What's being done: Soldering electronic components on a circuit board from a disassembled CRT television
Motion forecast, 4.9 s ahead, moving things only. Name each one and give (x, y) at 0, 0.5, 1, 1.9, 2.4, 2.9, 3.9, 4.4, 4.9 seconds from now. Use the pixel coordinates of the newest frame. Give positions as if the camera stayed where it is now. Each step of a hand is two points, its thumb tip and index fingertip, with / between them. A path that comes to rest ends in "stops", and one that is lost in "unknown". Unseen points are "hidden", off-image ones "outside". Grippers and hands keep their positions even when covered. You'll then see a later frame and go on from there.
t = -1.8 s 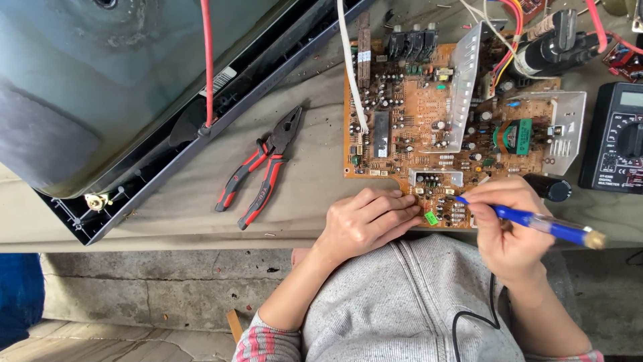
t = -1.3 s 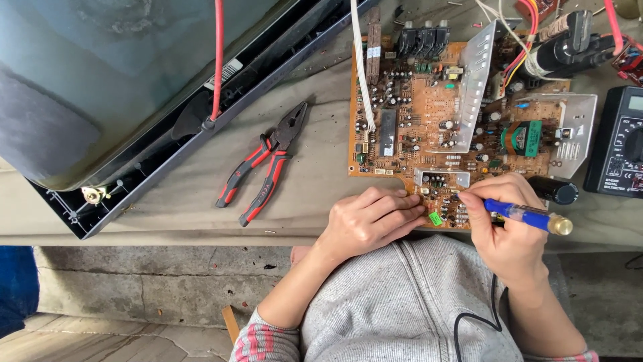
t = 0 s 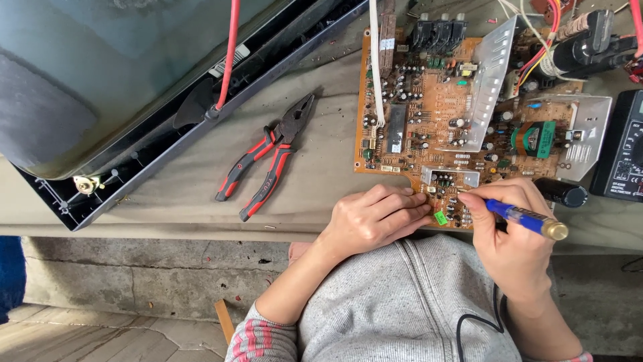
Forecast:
right hand: (464, 195)/(479, 192) (472, 194)/(479, 197) (474, 193)/(483, 199) (472, 192)/(483, 200) (478, 191)/(485, 199) (473, 192)/(479, 200) (476, 191)/(482, 202) stops

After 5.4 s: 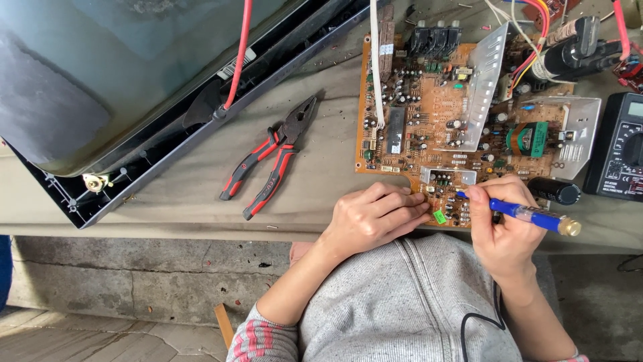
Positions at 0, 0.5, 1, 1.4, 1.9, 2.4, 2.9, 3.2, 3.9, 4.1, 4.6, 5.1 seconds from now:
blue tester screwdriver: (517, 211) (514, 215) (509, 218) (513, 217) (524, 256) (564, 262) (568, 258) (565, 244) (483, 259) (480, 255) (477, 253) (483, 252)
left hand: (430, 214)/(425, 205) (431, 214)/(429, 205) (434, 214)/(431, 206) (436, 214)/(433, 207) (438, 213)/(433, 205) (452, 206)/(450, 197) (430, 201)/(431, 186) (426, 201)/(427, 190) (414, 198)/(418, 191) (411, 200)/(415, 192) (412, 200)/(418, 193) (413, 194)/(412, 197)
right hand: (474, 188)/(479, 195) (469, 192)/(475, 196) (468, 191)/(471, 197) (470, 190)/(474, 198) (470, 227)/(484, 219) (526, 239)/(533, 231) (529, 228)/(533, 225) (522, 218)/(524, 214) (446, 237)/(459, 229) (445, 230)/(456, 225) (442, 224)/(454, 222) (445, 221)/(454, 224)

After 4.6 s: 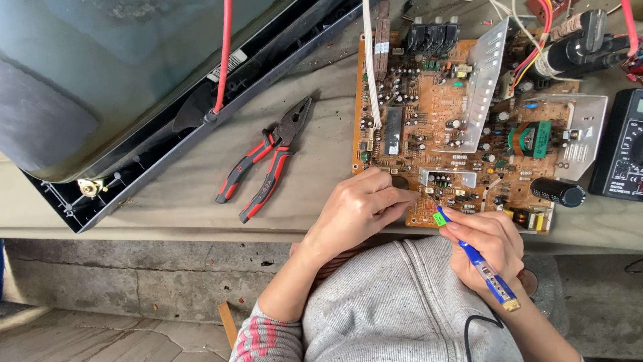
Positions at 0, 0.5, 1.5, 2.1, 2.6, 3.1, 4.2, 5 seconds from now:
blue tester screwdriver: (475, 257) (482, 257) (484, 254) (482, 254) (481, 253) (447, 260) (430, 252) (425, 244)
left hand: (409, 203)/(414, 195) (410, 197)/(408, 200) (410, 198)/(409, 201) (411, 198)/(410, 201) (411, 198)/(412, 201) (407, 198)/(408, 199) (391, 177)/(391, 161) (387, 176)/(388, 164)
right hand: (439, 228)/(452, 226) (443, 225)/(452, 227) (445, 224)/(452, 226) (445, 221)/(452, 226) (445, 221)/(453, 226) (432, 226)/(425, 231) (413, 213)/(420, 220) (413, 202)/(423, 224)

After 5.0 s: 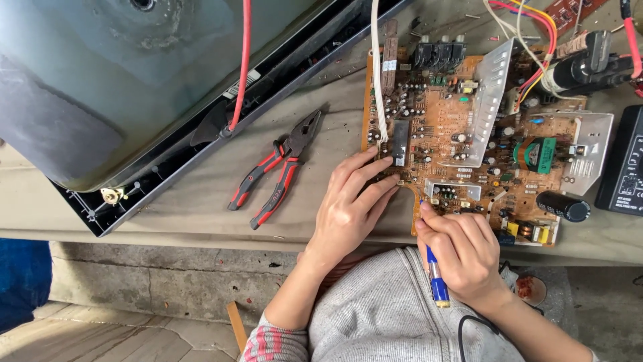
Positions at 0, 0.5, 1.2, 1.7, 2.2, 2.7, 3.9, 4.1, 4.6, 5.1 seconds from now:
blue tester screwdriver: (431, 255) (434, 259) (462, 226) (439, 186) (430, 196) (445, 191) stops
left hand: (394, 188)/(396, 177) (378, 187)/(381, 179) (358, 178)/(358, 174) (364, 185)/(358, 150) (369, 187)/(357, 150) (366, 185)/(356, 150) (359, 182)/(345, 149) (359, 180)/(345, 149) (374, 182)/(353, 150) (374, 180)/(353, 150)
right hand: (419, 214)/(429, 235) (415, 222)/(421, 235) (416, 204)/(431, 201) (397, 173)/(415, 179) (383, 178)/(411, 182) (404, 178)/(422, 179) (406, 172)/(428, 172) (404, 170)/(424, 173) stops

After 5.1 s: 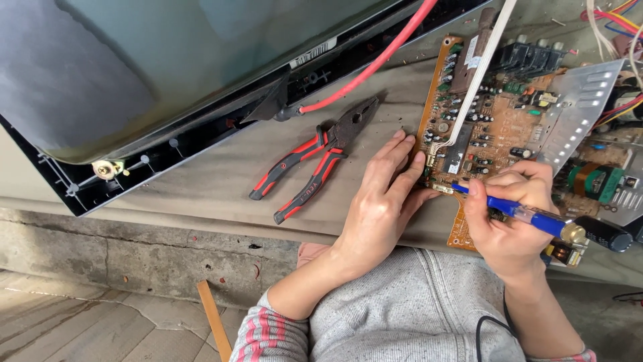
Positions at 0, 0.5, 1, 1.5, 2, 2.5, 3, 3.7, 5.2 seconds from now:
blue tester screwdriver: (514, 209) (525, 217) (515, 215) (521, 221) (512, 220) (506, 217) (500, 236) (509, 247) (497, 277)
left hand: (437, 190)/(423, 154) (441, 193)/(432, 157) (445, 189)/(434, 156) (443, 190)/(434, 154) (445, 188)/(434, 152) (439, 187)/(430, 151) (435, 194)/(432, 161) (457, 188)/(456, 181) (453, 186)/(460, 183)
right hand: (472, 182)/(493, 194) (475, 190)/(500, 194) (469, 187)/(492, 194) (475, 191)/(497, 201) (469, 187)/(493, 197) (458, 191)/(480, 196) (453, 203)/(474, 209) (481, 206)/(499, 228) (473, 228)/(472, 241)

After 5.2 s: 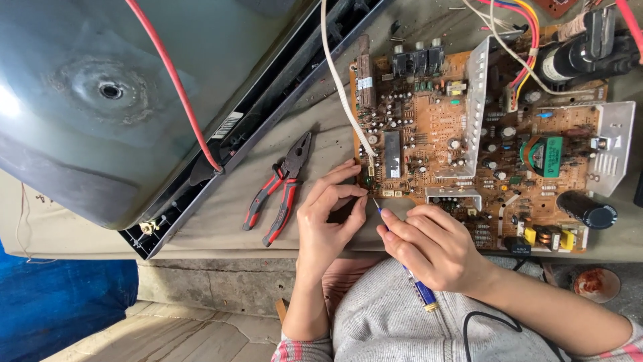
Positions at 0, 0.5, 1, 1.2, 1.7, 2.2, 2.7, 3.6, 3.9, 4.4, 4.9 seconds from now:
blue tester screwdriver: (412, 271) (409, 263) (400, 255) (389, 252) (379, 249) (379, 249) (380, 248) (391, 248) (393, 248) (404, 247) (407, 248)
left hand: (363, 194)/(364, 190) (366, 197)/(364, 189) (356, 199)/(350, 190) (349, 198)/(343, 189) (335, 201)/(332, 191) (333, 201)/(330, 191) (339, 198)/(337, 189) (348, 203)/(340, 179) (349, 201)/(340, 178) (353, 182)/(355, 174) (350, 183)/(353, 174)
right hand: (381, 229)/(390, 240) (385, 223)/(391, 232) (375, 219)/(384, 235) (366, 218)/(375, 232) (356, 220)/(375, 237) (357, 218)/(372, 233) (358, 215)/(369, 230) (369, 216)/(377, 228) (372, 216)/(377, 229) (376, 213)/(385, 224) (379, 216)/(387, 226)

